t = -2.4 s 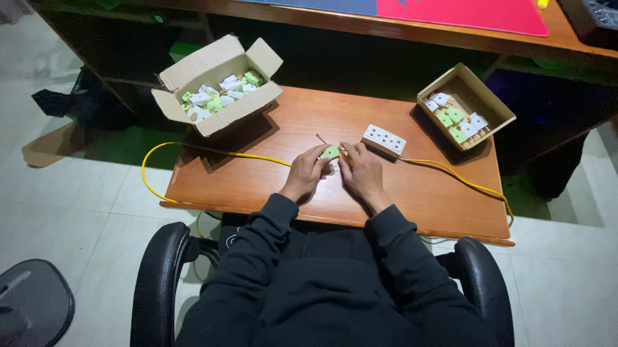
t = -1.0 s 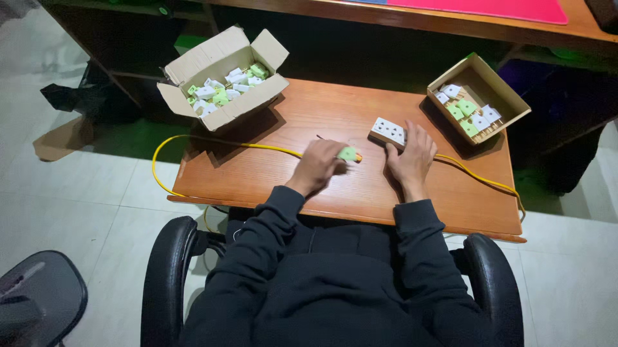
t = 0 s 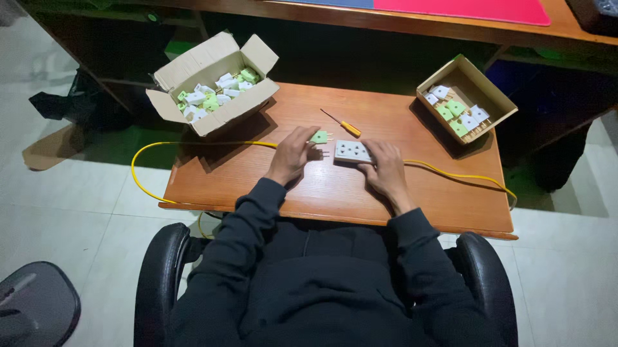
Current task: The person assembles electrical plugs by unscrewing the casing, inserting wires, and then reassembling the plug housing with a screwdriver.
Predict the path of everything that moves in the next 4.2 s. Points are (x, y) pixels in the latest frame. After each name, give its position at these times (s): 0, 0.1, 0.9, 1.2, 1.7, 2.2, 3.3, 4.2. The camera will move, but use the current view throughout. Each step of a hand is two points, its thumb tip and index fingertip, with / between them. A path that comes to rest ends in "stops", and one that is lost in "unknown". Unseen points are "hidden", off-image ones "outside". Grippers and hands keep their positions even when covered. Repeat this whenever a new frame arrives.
green plug with yellow cable: (319, 138) (314, 139) (327, 148) (325, 148) stops
white power strip with yellow cable: (354, 152) (349, 150) (343, 153) (344, 153) (344, 153) (336, 155) stops
left hand: (316, 142)/(319, 128) (313, 145)/(314, 131) (324, 148)/(317, 140) (329, 148)/(326, 141) (329, 166)/(332, 160) (317, 170)/(313, 149) stops
right hand: (359, 167)/(360, 141) (353, 165)/(354, 138) (346, 168)/(354, 130) (347, 169)/(353, 136) (347, 168)/(351, 140) (341, 170)/(344, 141) (346, 166)/(349, 140) (345, 168)/(349, 141)

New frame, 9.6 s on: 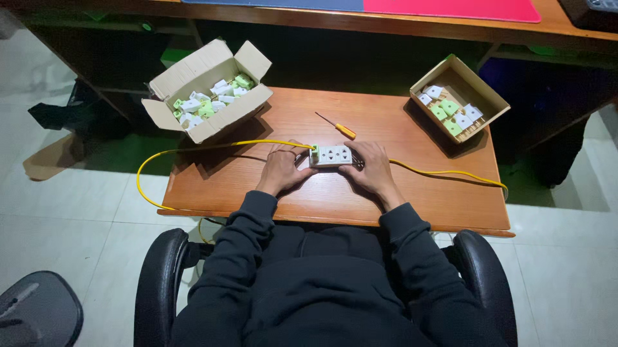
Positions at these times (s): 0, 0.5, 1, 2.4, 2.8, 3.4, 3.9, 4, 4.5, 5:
green plug with yellow cable: (314, 152) (314, 152) (314, 152) (314, 152) (314, 152) (314, 152) (315, 149) (317, 148) (327, 130) (330, 148)
left hand: (312, 171)/(310, 154) (315, 166)/(312, 142) (314, 167)/(311, 145) (314, 168)/(311, 147) (314, 168)/(311, 147) (316, 165)/(313, 141) (323, 152)/(321, 145) (325, 149)/(324, 144) (337, 137)/(333, 125) (335, 155)/(335, 145)

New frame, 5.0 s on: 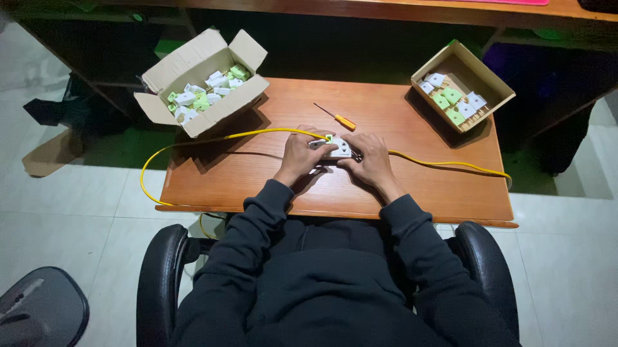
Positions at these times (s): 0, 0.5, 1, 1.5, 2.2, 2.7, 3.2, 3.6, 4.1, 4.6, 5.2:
left hand: (335, 146)/(334, 136) (335, 150)/(335, 138) (320, 163)/(316, 135) stops

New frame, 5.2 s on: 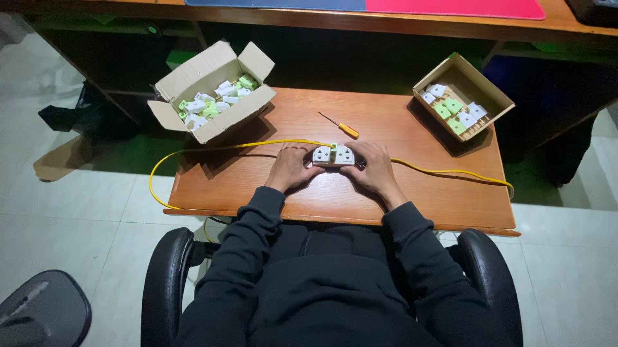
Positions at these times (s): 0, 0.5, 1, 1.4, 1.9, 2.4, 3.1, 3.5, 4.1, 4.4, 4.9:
left hand: (324, 170)/(320, 144) (323, 171)/(321, 143) (323, 171)/(320, 145) (323, 170)/(320, 143) (323, 170)/(320, 143) (322, 171)/(319, 145) (323, 171)/(320, 144) (321, 173)/(319, 146) (328, 171)/(325, 146) (338, 164)/(337, 144) (337, 165)/(337, 146)

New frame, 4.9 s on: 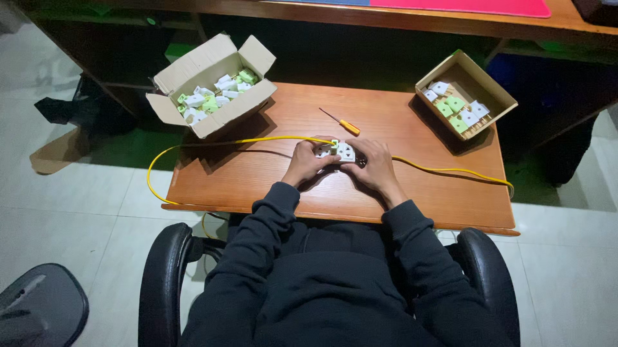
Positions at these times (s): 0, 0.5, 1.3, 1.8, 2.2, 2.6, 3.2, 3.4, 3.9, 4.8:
green plug with yellow cable: (334, 146) (333, 147) (333, 147) (333, 147) (333, 147) (334, 145) (338, 142) (336, 129) (301, 140) (320, 151)
white power strip with yellow cable: (334, 152) (334, 153) (333, 153) (334, 153) (334, 153) (334, 152) (337, 153) (336, 154) (395, 149) (408, 142)
left hand: (338, 162)/(337, 142) (328, 165)/(326, 137) (329, 165)/(326, 138) (330, 165)/(326, 140) (330, 165)/(326, 139) (337, 157)/(336, 137) (340, 148)/(340, 137) (341, 134)/(340, 123) (301, 139)/(298, 133) (311, 151)/(315, 145)
right hand: (340, 168)/(344, 139) (340, 168)/(343, 140) (341, 168)/(344, 139) (340, 168)/(343, 139) (341, 168)/(344, 139) (342, 168)/(344, 139) (344, 168)/(344, 141) (342, 167)/(344, 141) (396, 165)/(413, 142) (376, 159)/(386, 141)

